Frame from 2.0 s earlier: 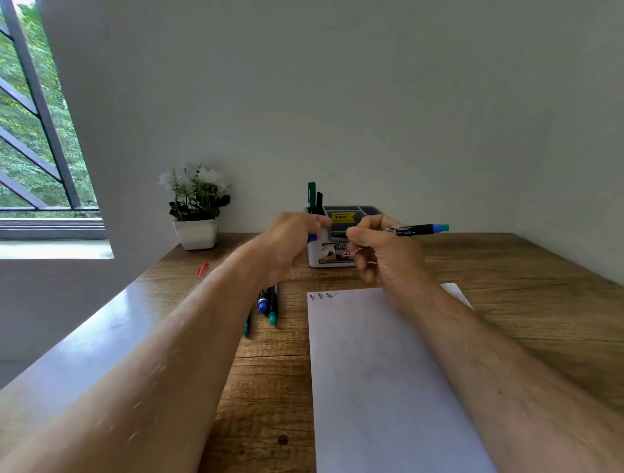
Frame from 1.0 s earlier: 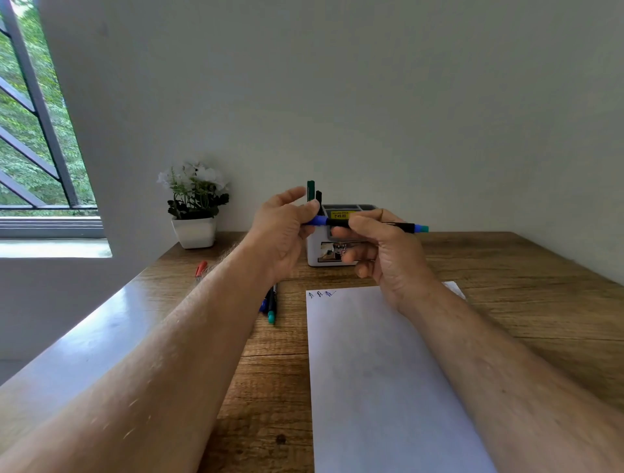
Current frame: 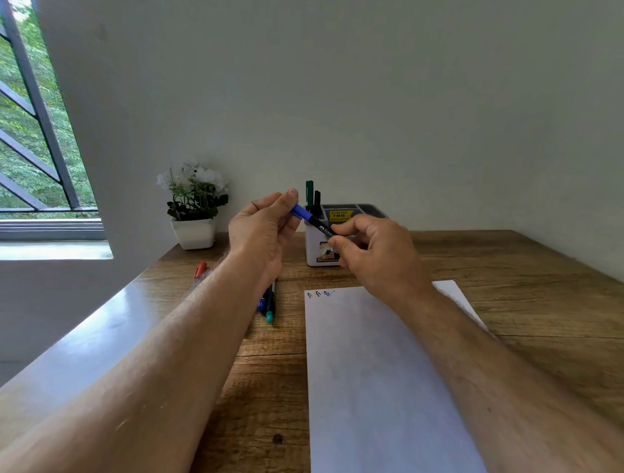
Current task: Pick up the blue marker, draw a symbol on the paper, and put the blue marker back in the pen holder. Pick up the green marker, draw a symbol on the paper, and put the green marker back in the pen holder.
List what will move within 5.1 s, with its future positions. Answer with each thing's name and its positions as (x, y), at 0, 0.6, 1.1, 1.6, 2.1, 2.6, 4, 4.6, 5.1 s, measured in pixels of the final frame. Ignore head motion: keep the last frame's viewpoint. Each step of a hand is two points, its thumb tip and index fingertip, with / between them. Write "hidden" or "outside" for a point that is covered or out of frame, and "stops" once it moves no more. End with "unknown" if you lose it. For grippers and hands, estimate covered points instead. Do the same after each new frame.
thin blue marker: (324, 228) (335, 223) (294, 182) (311, 189) (313, 202) stops
green marker: (270, 301) (270, 301) (270, 301) (270, 301) (270, 301) (270, 301) (328, 248) (342, 221) (348, 217)
left hand: (294, 194)/(282, 196) (313, 197)/(298, 185) (290, 174)/(264, 150) (312, 183)/(306, 156) (306, 203)/(300, 168) (283, 254)/(274, 244) (322, 209)/(310, 202) (322, 178)/(334, 194) (335, 183)/(336, 194)
right hand: (331, 238)/(329, 231) (352, 229)/(340, 232) (367, 220)/(365, 225) (348, 230)/(350, 226) (347, 233)/(349, 231) (345, 236)/(346, 235) (333, 218)/(330, 229) (347, 220)/(333, 238) (347, 209)/(353, 251)

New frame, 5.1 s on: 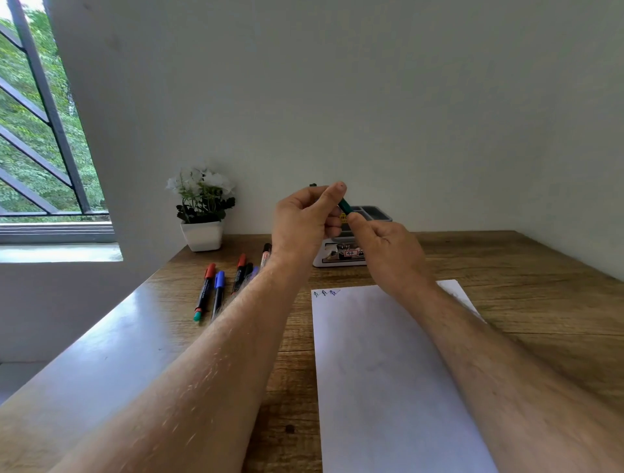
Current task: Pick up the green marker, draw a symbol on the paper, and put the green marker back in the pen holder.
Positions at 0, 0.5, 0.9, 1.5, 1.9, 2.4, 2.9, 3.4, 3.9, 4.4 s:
green marker: (354, 218) (365, 212) (371, 212) (398, 250) (389, 256) (375, 260) (375, 260) (375, 261) (388, 249) (388, 236)
green marker cap: (344, 206) (313, 183) (313, 177) hidden hidden hidden hidden hidden hidden (317, 240)
left hand: (340, 186)/(341, 197) (297, 178)/(303, 184) (300, 190)/(316, 175) (334, 274)/(331, 268) (335, 303)/(334, 291) (335, 302)/(338, 288) (333, 303)/(333, 288) (334, 303)/(332, 287) (346, 255)/(333, 260) (305, 203)/(324, 226)
right hand: (352, 211)/(358, 251) (367, 207)/(365, 244) (372, 213)/(362, 200) (362, 232)/(358, 252) (351, 275)/(352, 276) (338, 280)/(351, 287) (339, 281)/(351, 287) (335, 283)/(354, 288) (347, 260)/(361, 269) (362, 229)/(353, 230)

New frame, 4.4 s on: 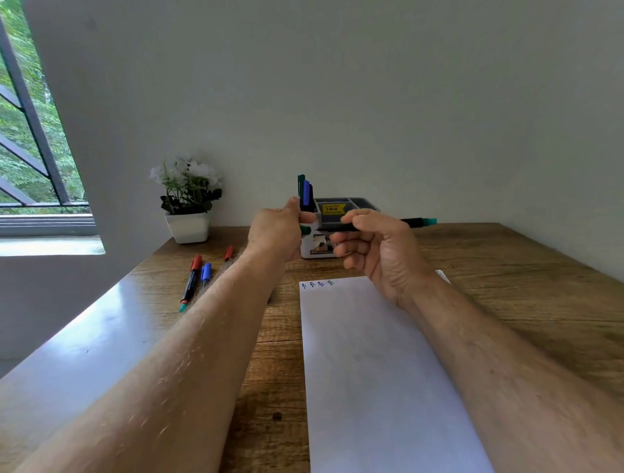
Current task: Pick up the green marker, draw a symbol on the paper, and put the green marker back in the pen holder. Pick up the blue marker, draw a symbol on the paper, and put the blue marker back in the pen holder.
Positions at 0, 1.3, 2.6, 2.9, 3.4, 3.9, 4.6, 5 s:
green marker: (375, 225) (328, 232) (352, 161) (361, 175) (361, 189) stops
thick blue marker: (266, 290) (266, 290) (266, 290) (266, 290) (266, 290) (266, 290) (295, 230) (323, 210)
green marker cap: (305, 230) (305, 219) (346, 137) (361, 169) (362, 184) stops
thick blue marker cap: hidden hidden hidden hidden hidden hidden (293, 196) (314, 172)
left hand: (293, 193)/(312, 217) (290, 205)/(288, 205) (358, 157)/(347, 121) (358, 185)/(357, 161) (319, 195)/(297, 189) (268, 254)/(259, 248) (306, 207)/(290, 219) (326, 199)/(324, 203)
right hand: (350, 219)/(340, 220) (332, 231)/(342, 238) (369, 214)/(365, 223) (365, 212)/(362, 218) (360, 221)/(356, 228) (358, 226)/(353, 239) (350, 217)/(344, 216) (325, 218)/(332, 203)

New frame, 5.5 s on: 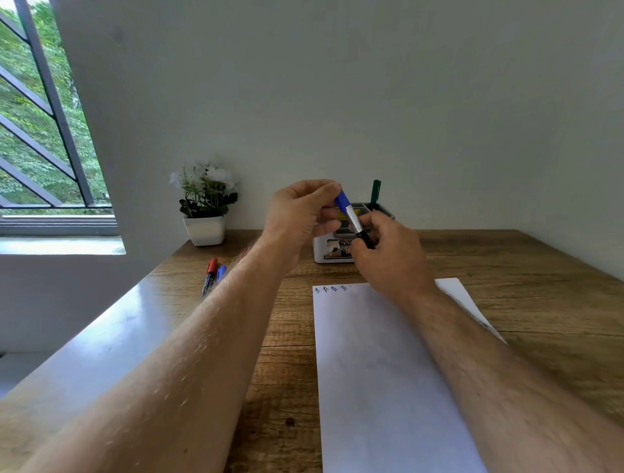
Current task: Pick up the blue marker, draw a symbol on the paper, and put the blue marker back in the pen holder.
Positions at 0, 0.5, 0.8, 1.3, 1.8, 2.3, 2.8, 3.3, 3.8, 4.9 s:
thick blue marker: (356, 222) (364, 225) (368, 225) (385, 209) (380, 202) (389, 241) (381, 255) (381, 254) (386, 252) (398, 227)
thick blue marker cap: (341, 200) (347, 211) (339, 210) (324, 187) hidden hidden hidden hidden hidden (339, 234)
left hand: (337, 188)/(337, 190) (350, 196)/(347, 204) (341, 194)/(339, 201) (320, 187)/(328, 180) (345, 250)/(349, 261) (339, 299)/(342, 283) (344, 300)/(344, 289) (343, 301)/(344, 290) (343, 302)/(345, 290) (333, 245)/(348, 223)
right hand: (355, 239)/(352, 224) (353, 217)/(350, 221) (345, 214)/(352, 231) (377, 199)/(365, 219) (382, 222)/(382, 203) (360, 257)/(363, 268) (355, 267)/(365, 278) (354, 266)/(365, 277) (360, 265)/(372, 278) (392, 219)/(375, 225)

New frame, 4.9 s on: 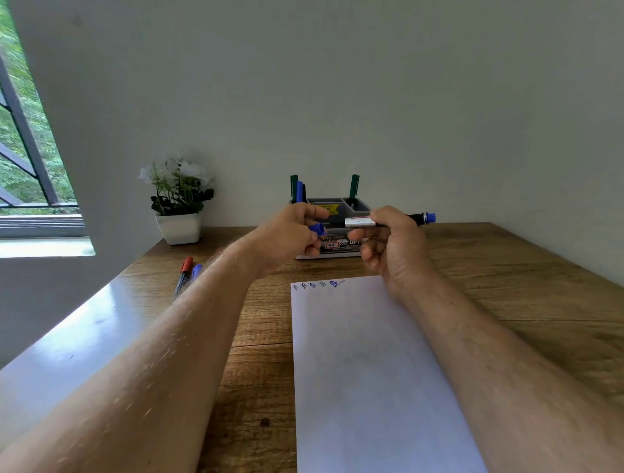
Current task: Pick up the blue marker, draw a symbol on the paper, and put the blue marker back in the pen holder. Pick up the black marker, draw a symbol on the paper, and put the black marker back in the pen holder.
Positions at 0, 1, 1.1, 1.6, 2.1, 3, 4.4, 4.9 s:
thick blue marker: (375, 221) (334, 221) (328, 227) (329, 218) (304, 156) hidden (320, 178) (320, 178)
thick blue marker cap: (317, 229) (306, 207) (303, 211) (305, 199) (289, 130) hidden (321, 172) (321, 172)
left hand: (311, 241)/(326, 218) (300, 195)/(302, 205) (297, 194)/(298, 205) (325, 202)/(310, 191) (309, 149)/(290, 111) (339, 183)/(320, 169) (260, 238)/(264, 239) (274, 247)/(273, 245)
right hand: (369, 214)/(353, 220) (332, 232)/(349, 230) (324, 240)/(342, 238) (325, 226)/(343, 234) (348, 211)/(350, 221) (330, 217)/(339, 244) (327, 225)/(343, 256) (325, 227)/(339, 255)

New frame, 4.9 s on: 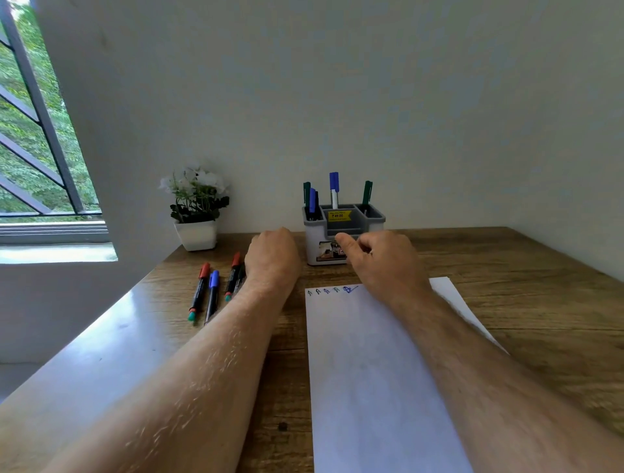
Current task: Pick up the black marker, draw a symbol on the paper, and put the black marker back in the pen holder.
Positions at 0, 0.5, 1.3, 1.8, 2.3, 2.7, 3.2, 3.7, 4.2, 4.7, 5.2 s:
black marker with white barrel: hidden hidden (350, 211) (370, 238) (356, 244) (348, 238) (358, 237) (384, 228) (402, 241) (393, 253) (389, 257)
black marker cap: hidden hidden (349, 175) (364, 198) (342, 219) (337, 222) (324, 216) (325, 210) hidden hidden hidden
left hand: (288, 253)/(286, 251) (293, 254)/(288, 245) (358, 230)/(334, 188) (352, 207)/(349, 195) (337, 206)/(344, 202) (343, 198)/(348, 211) (321, 200)/(329, 211) (316, 211)/(329, 199) (328, 230)/(339, 242) (352, 297)/(351, 286) (350, 303)/(353, 292)
right hand: (338, 234)/(352, 261) (335, 234)/(349, 261) (361, 210)/(343, 214) (363, 214)/(356, 214) (348, 218)/(331, 229) (343, 226)/(332, 233) (340, 224)/(347, 252) (387, 209)/(383, 185) (380, 226)/(368, 247) (363, 267)/(370, 272) (360, 270)/(370, 270)

